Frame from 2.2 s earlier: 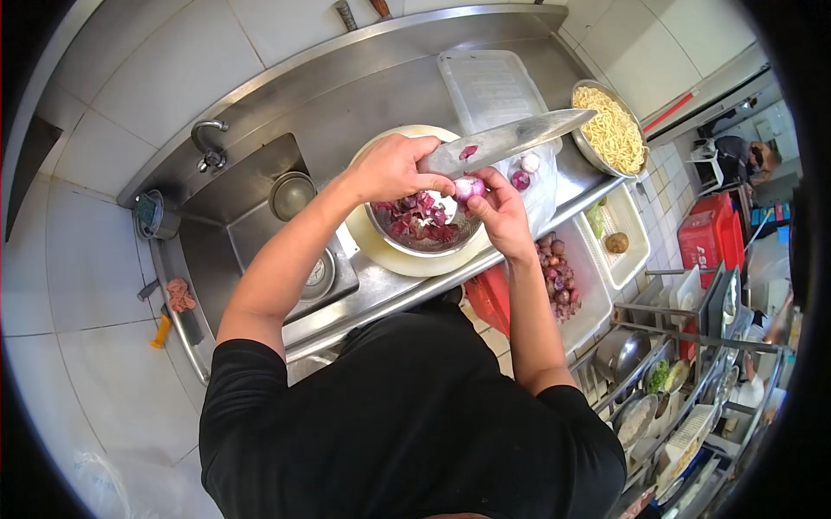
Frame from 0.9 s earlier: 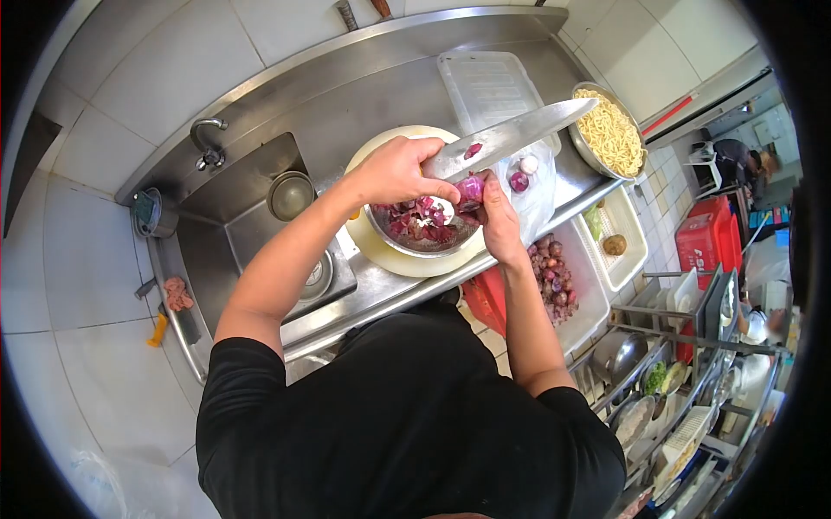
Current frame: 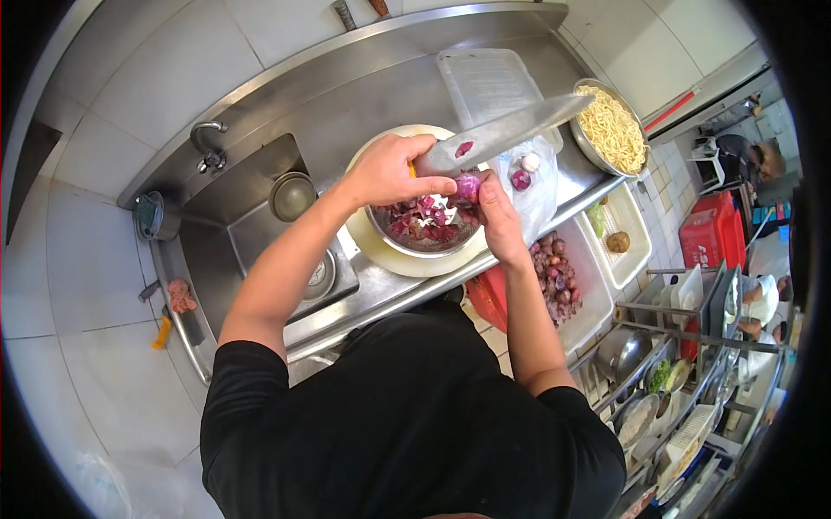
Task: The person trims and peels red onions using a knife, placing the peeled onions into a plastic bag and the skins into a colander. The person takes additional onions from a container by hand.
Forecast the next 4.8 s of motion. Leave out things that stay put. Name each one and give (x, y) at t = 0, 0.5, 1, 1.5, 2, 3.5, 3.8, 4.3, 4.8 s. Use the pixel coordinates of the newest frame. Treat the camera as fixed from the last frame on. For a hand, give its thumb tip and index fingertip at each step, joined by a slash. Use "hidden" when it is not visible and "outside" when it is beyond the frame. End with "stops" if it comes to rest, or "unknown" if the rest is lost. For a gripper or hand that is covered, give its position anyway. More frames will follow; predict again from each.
large knife with yellow handle: (480, 141) (475, 149) (469, 136) (479, 150) (460, 147) (452, 148) (446, 147) (494, 167) (484, 150)
small red onion: (469, 187) (468, 186) (463, 190) (461, 193) (457, 183) (507, 175) (507, 175) hidden hidden
red onion: hidden hidden hidden hidden hidden hidden (565, 302) (565, 230) (471, 194)
left hand: (451, 188)/(432, 165) (446, 186)/(425, 174) (453, 200)/(434, 165) (454, 188)/(423, 176) (433, 188)/(420, 182) (449, 172)/(443, 186) (443, 166)/(435, 185) (485, 199)/(467, 192) (473, 216)/(430, 170)
right hand: (487, 181)/(462, 181) (484, 171)/(465, 176) (486, 194)/(457, 170) (474, 184)/(456, 169) (471, 177)/(455, 166) (568, 297)/(571, 293) (565, 305)/(575, 299) (589, 241)/(566, 206) (492, 175)/(471, 165)

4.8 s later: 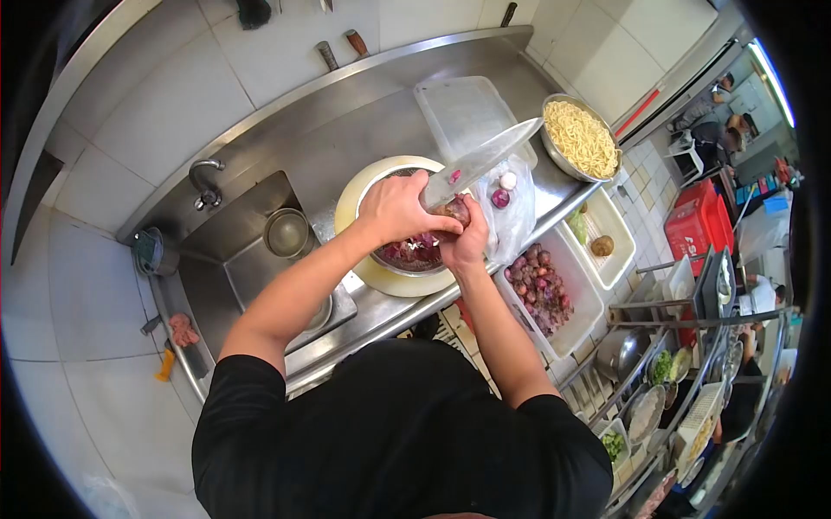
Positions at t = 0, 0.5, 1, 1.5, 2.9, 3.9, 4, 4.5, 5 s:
large knife with yellow handle: (461, 173) (445, 162) (439, 166) (432, 161) (452, 158) (436, 170) (441, 170) (432, 159) (466, 176)
red onion: (453, 213) (447, 204) (441, 209) (438, 193) (460, 194) (452, 196) (456, 195) (462, 205) (458, 215)
left hand: (457, 231)/(416, 195) (456, 202)/(413, 196) (443, 199)/(410, 204) (434, 185)/(421, 194) (466, 200)/(425, 194) (443, 188)/(433, 205) (449, 193)/(430, 203) (439, 199)/(401, 186) (449, 211)/(419, 192)
right hand: (470, 194)/(451, 187) (470, 189)/(449, 183) (450, 179)/(433, 190) (454, 166)/(431, 175) (488, 180)/(457, 177) (450, 187)/(451, 181) (457, 188)/(456, 179) (476, 195)/(461, 191) (476, 194)/(451, 193)

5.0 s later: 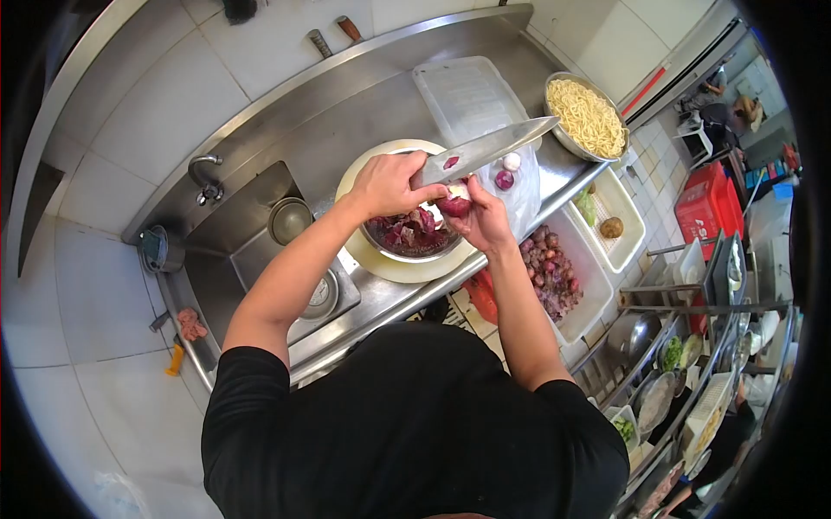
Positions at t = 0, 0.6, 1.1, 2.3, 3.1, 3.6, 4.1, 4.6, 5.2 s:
large knife with yellow handle: (461, 158) (463, 179) (435, 145) (441, 163) (395, 151) (440, 145) (442, 156) (404, 141) (452, 179)
red onion: (456, 199) (467, 201) (455, 193) (450, 191) (445, 180) (448, 179) (452, 183) (463, 178) (446, 204)
left hand: (445, 194)/(414, 176) (443, 217)/(420, 208) (432, 203)/(398, 176) (428, 197)/(408, 190) (404, 184)/(371, 182) (441, 191)/(399, 174) (433, 186)/(404, 181) (410, 181)/(379, 170) (427, 199)/(397, 172)
right hand: (473, 176)/(447, 176) (476, 171)/(458, 169) (468, 174)/(445, 174) (461, 168)/(440, 164) (458, 177)/(448, 171) (457, 176)/(445, 164) (455, 173)/(448, 162) (480, 169)/(465, 166) (449, 180)/(440, 187)

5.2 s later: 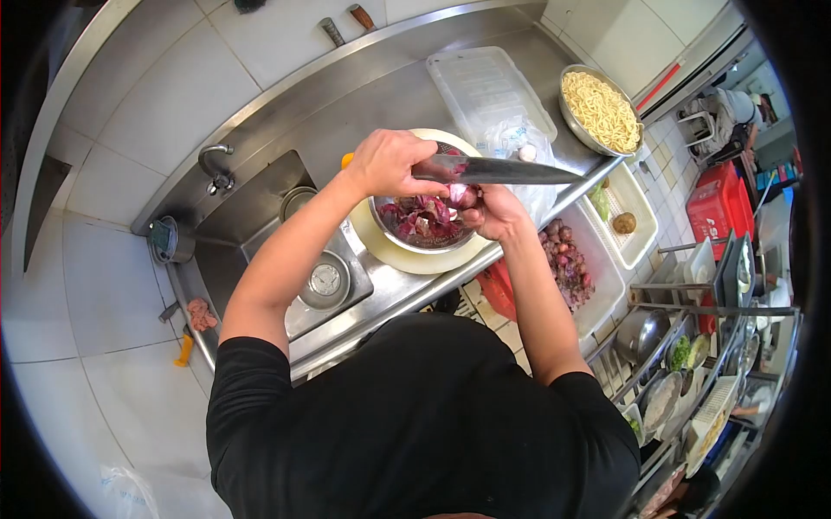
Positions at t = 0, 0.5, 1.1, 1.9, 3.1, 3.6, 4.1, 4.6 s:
large knife with yellow handle: (470, 170) (414, 136) (457, 144) (454, 142) (472, 144) (439, 137) (473, 141) (451, 131)
red onion: (462, 195) (473, 184) (454, 185) (461, 182) (477, 181) (480, 169) (469, 178) (469, 174)
left hand: (444, 189)/(413, 162) (413, 165)/(397, 167) (446, 172)/(416, 164) (447, 174)/(418, 171) (473, 186)/(440, 172) (446, 171)/(422, 159) (466, 188)/(430, 163) (455, 168)/(434, 151)
right hand: (466, 171)/(457, 178) (483, 168)/(460, 170) (466, 169)/(446, 176) (476, 168)/(452, 167) (492, 164)/(476, 157) (498, 154)/(472, 152) (480, 158)/(460, 152) (484, 156)/(461, 155)

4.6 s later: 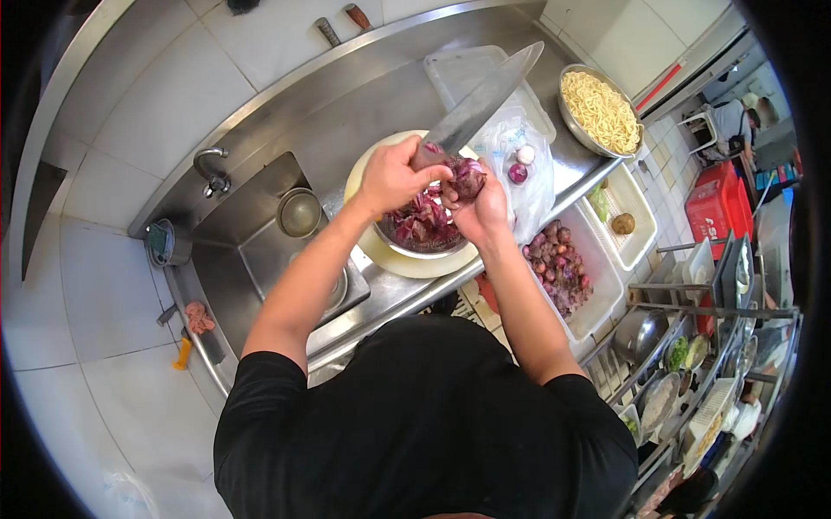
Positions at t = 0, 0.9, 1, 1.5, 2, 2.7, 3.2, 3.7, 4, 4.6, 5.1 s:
large knife with yellow handle: (448, 136) (453, 170) (427, 145) (436, 143) (413, 146) (470, 144) (459, 165) (455, 143) (471, 159) (429, 156) (396, 160)
red onion: (466, 179) (464, 192) (454, 178) (450, 183) (481, 176) (473, 186) (478, 181) (467, 186) (464, 198) (536, 185) (525, 190)
left hand: (452, 174)/(430, 156) (443, 203)/(435, 193) (437, 182)/(415, 169) (436, 175)/(424, 174) (421, 183)/(388, 169) (465, 190)/(437, 172) (446, 199)/(440, 185) (458, 196)/(437, 164) (454, 201)/(430, 178) (430, 190)/(414, 177) (395, 184)/(385, 190)
right hand: (482, 160)/(458, 160) (471, 164)/(451, 157) (469, 165)/(446, 161) (462, 166)/(438, 160) (498, 165)/(477, 165) (480, 169)/(461, 180) (489, 164)/(472, 165) (479, 169)/(459, 178) (471, 174)/(453, 177) (537, 179)/(544, 187) (558, 263)/(563, 270)

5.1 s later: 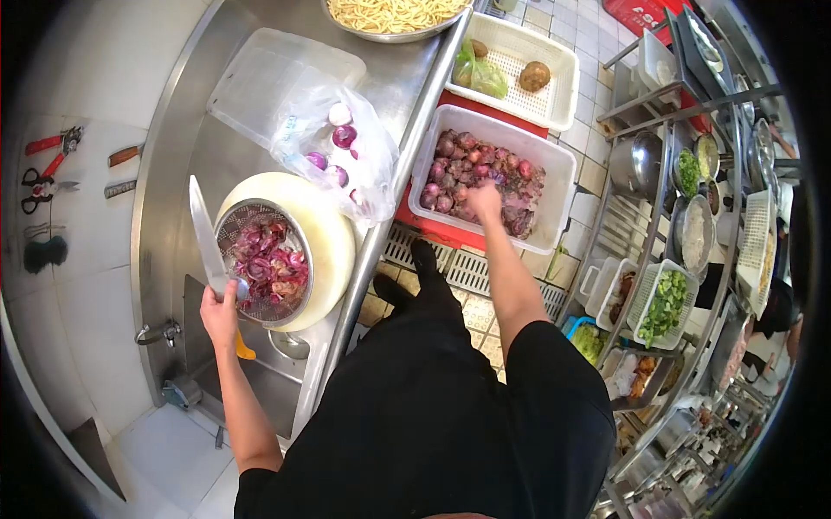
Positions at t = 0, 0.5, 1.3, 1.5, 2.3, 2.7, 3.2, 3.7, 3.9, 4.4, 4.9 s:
large knife with yellow handle: (213, 259) (214, 254) (223, 249) (218, 257) (206, 268) (194, 268) (209, 269) (196, 270) (196, 269) (192, 258) (202, 267)
dark red onion: hidden (488, 205) (296, 245) (262, 266) (235, 286) (213, 284) (249, 247) (246, 258) (245, 275) (231, 274) (242, 278)
left hand: (226, 281)/(228, 286) (231, 270)/(229, 277) (240, 273)/(236, 263) (254, 305)/(234, 274) (230, 300)/(228, 294) (212, 282)/(220, 279) (235, 294)/(231, 293) (226, 300)/(202, 282) (235, 313)/(204, 289) (230, 299)/(207, 283) (224, 294)/(221, 293)
right hand: (467, 187)/(482, 187) (481, 209)/(487, 200) (289, 215)/(279, 227) (256, 230)/(248, 260) (218, 268)/(223, 274) (210, 282)/(210, 271) (233, 259)/(240, 238) (241, 226)/(226, 242) (235, 235)/(220, 265) (221, 238)/(209, 254) (223, 239)/(222, 269)

